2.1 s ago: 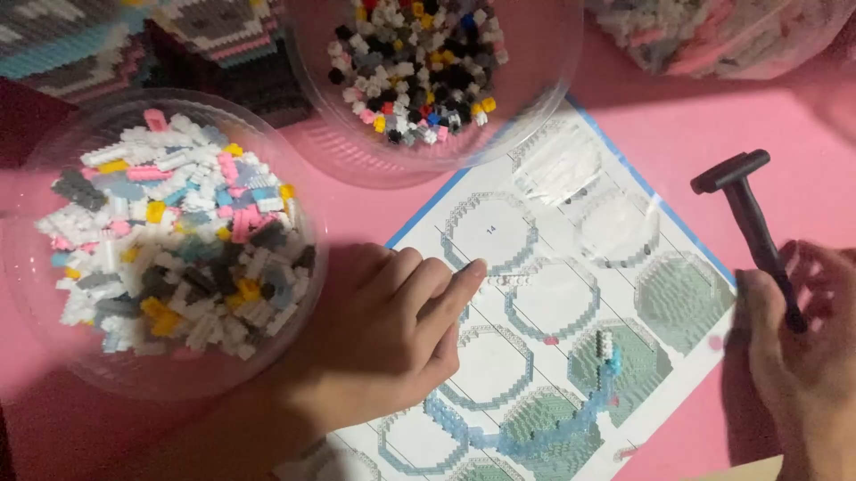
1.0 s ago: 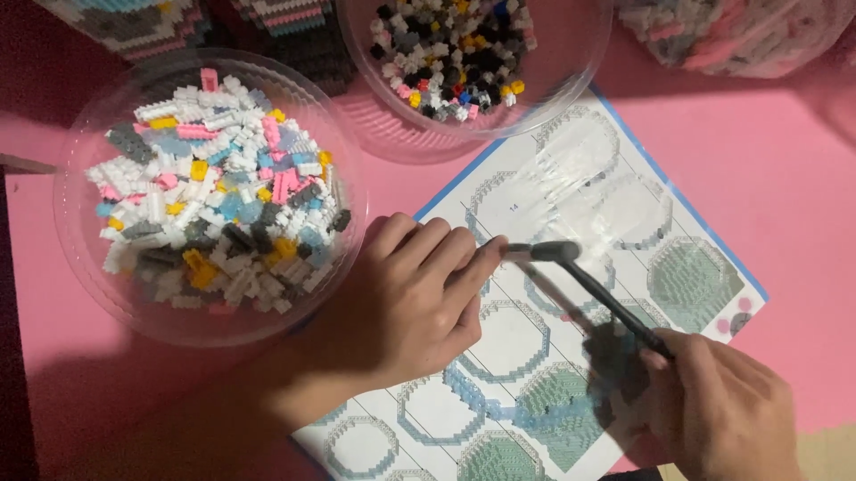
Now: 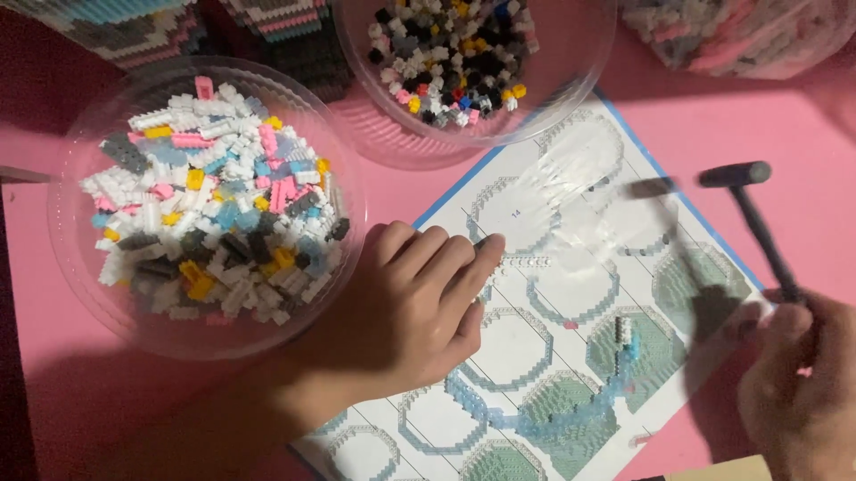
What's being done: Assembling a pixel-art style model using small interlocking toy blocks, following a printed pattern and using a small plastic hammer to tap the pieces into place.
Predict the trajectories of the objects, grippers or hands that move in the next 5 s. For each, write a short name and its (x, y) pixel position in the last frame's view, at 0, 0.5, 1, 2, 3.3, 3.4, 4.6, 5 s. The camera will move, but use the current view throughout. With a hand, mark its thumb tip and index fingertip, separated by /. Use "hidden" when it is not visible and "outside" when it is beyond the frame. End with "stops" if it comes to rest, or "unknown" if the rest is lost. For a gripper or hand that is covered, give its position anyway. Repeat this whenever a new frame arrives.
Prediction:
small black plastic hammer: (757, 227) (734, 233) (730, 200) stops
blue and white block ring assembly: (519, 422) (525, 408) (518, 411) (498, 414) (527, 369) (526, 369) (529, 379) (528, 400)
small white block: hidden hidden hidden (400, 165) (557, 248) (556, 248) (549, 251) (558, 250)
left hand: (475, 308)/(495, 242) (476, 300)/(502, 237) (476, 305)/(524, 249) (469, 312)/(501, 262) (476, 287)/(496, 219) (477, 285)/(497, 217) (475, 289)/(503, 220) (476, 297)/(501, 232)
right hand: (787, 328)/(779, 323) (766, 303)/(767, 298) (677, 254)/(696, 218) (461, 221)/(438, 142) (575, 264)/(575, 238) (574, 263)/(572, 236) (569, 274)/(567, 233) (688, 273)/(723, 225)

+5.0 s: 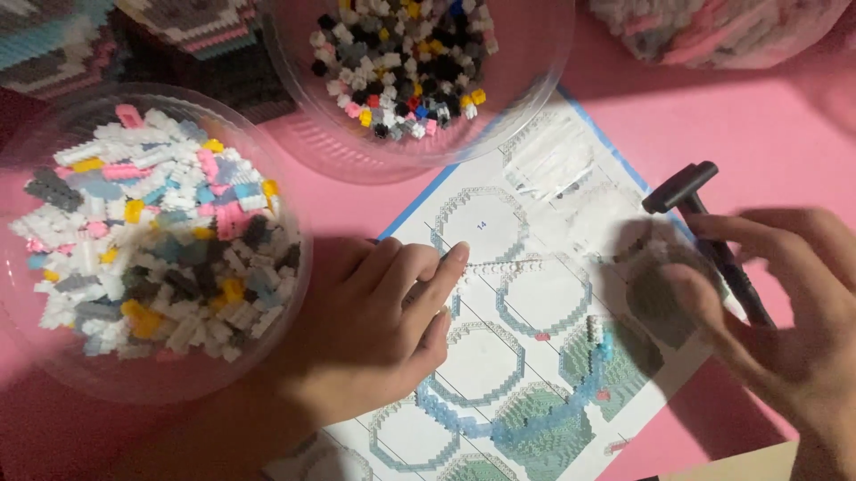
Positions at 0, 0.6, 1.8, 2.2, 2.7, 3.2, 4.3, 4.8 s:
small black plastic hammer: (712, 240) (739, 255) (623, 310) (615, 303) (726, 228) (706, 226) stops
blue and white block ring assembly: (492, 432) (493, 441) (488, 442) (490, 441) (490, 432) (491, 437) (468, 448) (434, 432)
left hand: (441, 320)/(463, 254) (440, 329)/(481, 276) (441, 326)/(479, 274) (438, 327)/(482, 275) (434, 331)/(475, 268) (438, 331)/(468, 261) (438, 346)/(453, 271) (444, 326)/(447, 286)
right hand: (663, 285)/(698, 235) (786, 344)/(800, 345) (678, 365)/(678, 368) (692, 369)/(685, 368) (777, 311)/(783, 313) (678, 223)/(709, 188) (397, 193)/(375, 147) (578, 311)/(570, 274)

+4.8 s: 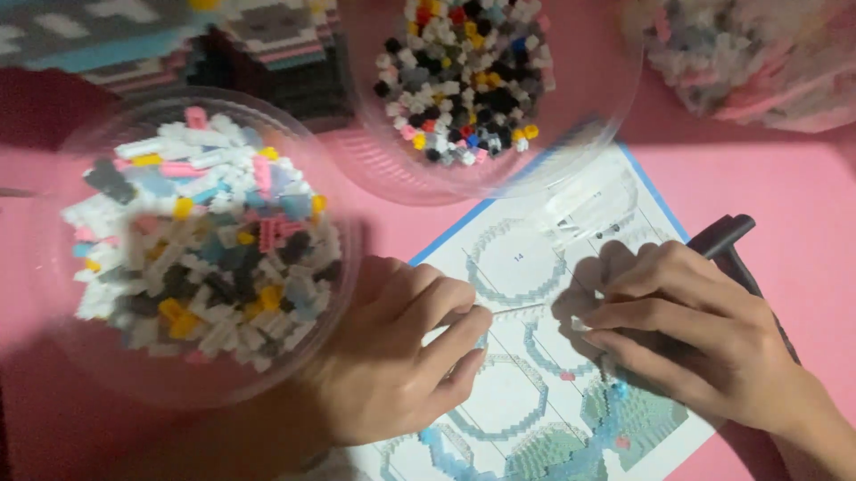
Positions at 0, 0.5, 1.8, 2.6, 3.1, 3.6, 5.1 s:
blue and white block ring assembly: (461, 468) (458, 447) (493, 480) (494, 439) (489, 436) (490, 437) outside
small white block: (579, 323) (575, 317) (574, 345) (552, 339) (550, 338) (550, 335) (549, 346)
left hand: (475, 357)/(484, 319) (483, 355)/(476, 327) (489, 420)/(520, 364) (497, 425)/(525, 358) (492, 431)/(517, 364) (496, 423)/(517, 365) (485, 428)/(520, 378)
right hand: (606, 353)/(602, 315) (598, 341)/(586, 306) (581, 366)/(591, 335) (551, 367)/(566, 332) (550, 358)/(570, 328) (552, 361)/(568, 331) (640, 405)/(655, 353)

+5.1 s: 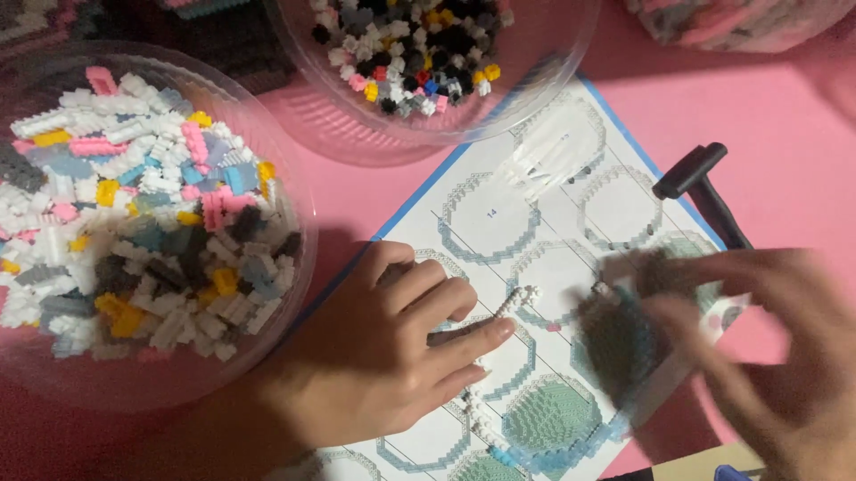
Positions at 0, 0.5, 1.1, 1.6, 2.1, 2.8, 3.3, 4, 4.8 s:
small black plastic hammer: (716, 214) (730, 229) (619, 326) (635, 344) (629, 340) (713, 199) (697, 207) (691, 187) (691, 187)
blue and white block ring assembly: (535, 461) (535, 468) (529, 467) (526, 463) (524, 460) (493, 433) (516, 248) (502, 244) (502, 243)
left hand: (476, 382)/(506, 327) (472, 358)/(497, 315) (483, 363)/(494, 310) (484, 358)/(492, 310) (482, 359)/(482, 319) (466, 316)/(494, 262) (467, 313)/(469, 264) (470, 295)/(454, 222) (460, 289)/(457, 247)
right hand: (627, 341)/(638, 287) (766, 299)/(790, 298) (660, 375)/(664, 369) (657, 379)/(670, 374) (677, 384)/(690, 371) (749, 268)/(758, 271) (733, 281)/(747, 268) (545, 286)/(569, 243) (545, 261)/(558, 242)

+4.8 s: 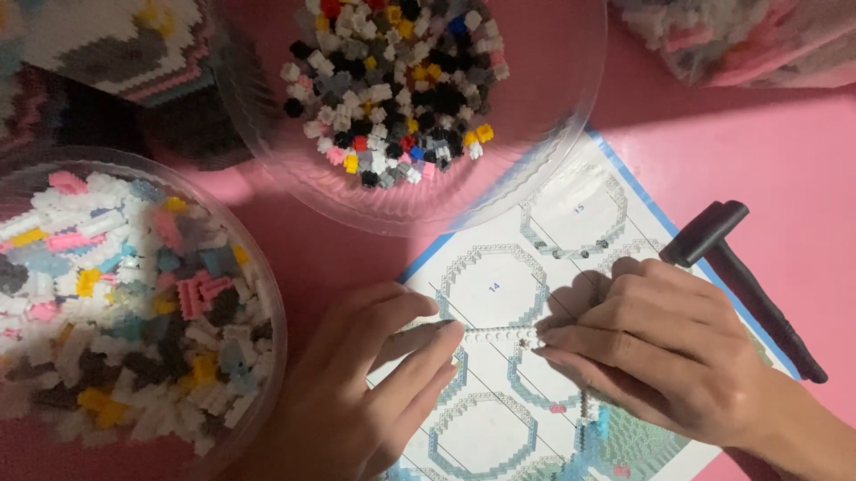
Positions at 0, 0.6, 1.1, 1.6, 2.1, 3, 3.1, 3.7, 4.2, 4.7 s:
blue and white block ring assembly: (498, 333) outside outside outside outside (515, 335) (515, 331) (518, 323) stops
long white block: hidden hidden hidden hidden (345, 393) (553, 366) (552, 360) (551, 348) (513, 339) (515, 332)
left hand: (451, 380)/(448, 335) (430, 426)/(440, 359) (449, 406)/(439, 370) (448, 407)/(429, 383) (444, 418)/(440, 370) (453, 370)/(479, 328) (463, 347)/(479, 312) (456, 344)/(494, 308) stops
right hand: (544, 357)/(559, 340) (413, 441)/(409, 404) (110, 447)/(62, 425) (95, 458)/(96, 410) (439, 373)/(404, 340) (566, 381)/(563, 340) (568, 376)/(564, 340) (566, 369)/(560, 335) (538, 363)/(540, 333) (547, 357)/(538, 320)

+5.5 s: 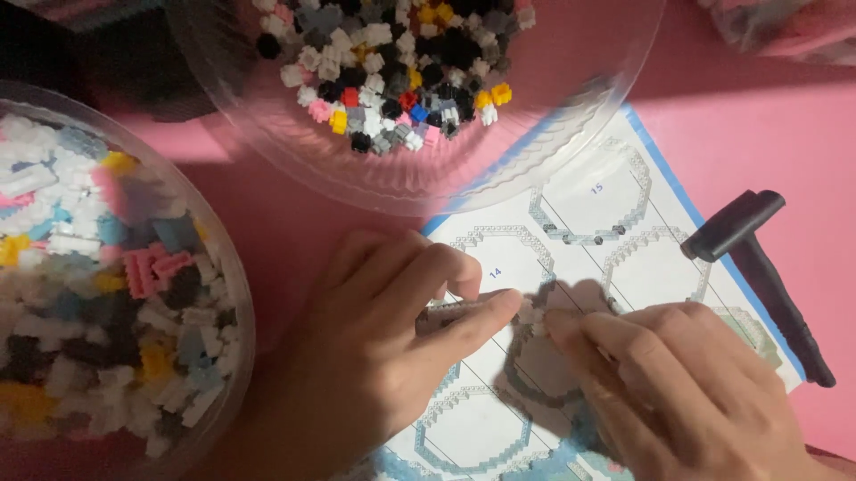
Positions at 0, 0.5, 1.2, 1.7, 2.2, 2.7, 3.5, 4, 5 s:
small black plastic hammer: (765, 283) (765, 283) (626, 376) (795, 336) (823, 230) outside outside stops
blue and white block ring assembly: (527, 315) outside outside outside (493, 471) (493, 471) (493, 471) (493, 471) (527, 331)
tiny white block: hidden hidden hidden hidden hidden hidden hidden (628, 322) (597, 339)
left hand: (466, 337)/(509, 297) (477, 340)/(513, 318) (473, 350)/(502, 322) (477, 347)/(507, 285) (498, 353)/(515, 224) (499, 381)/(512, 233) (489, 376)/(499, 233) (493, 379)/(501, 241) (487, 380)/(484, 359)
right hand: (596, 383)/(562, 324) (711, 343)/(774, 305) (685, 402)/(703, 393) (802, 393)/(779, 360) (797, 341)/(782, 320) (724, 324)/(735, 296) (504, 117)/(469, 78) (645, 352)/(638, 305) (590, 366)/(623, 331)

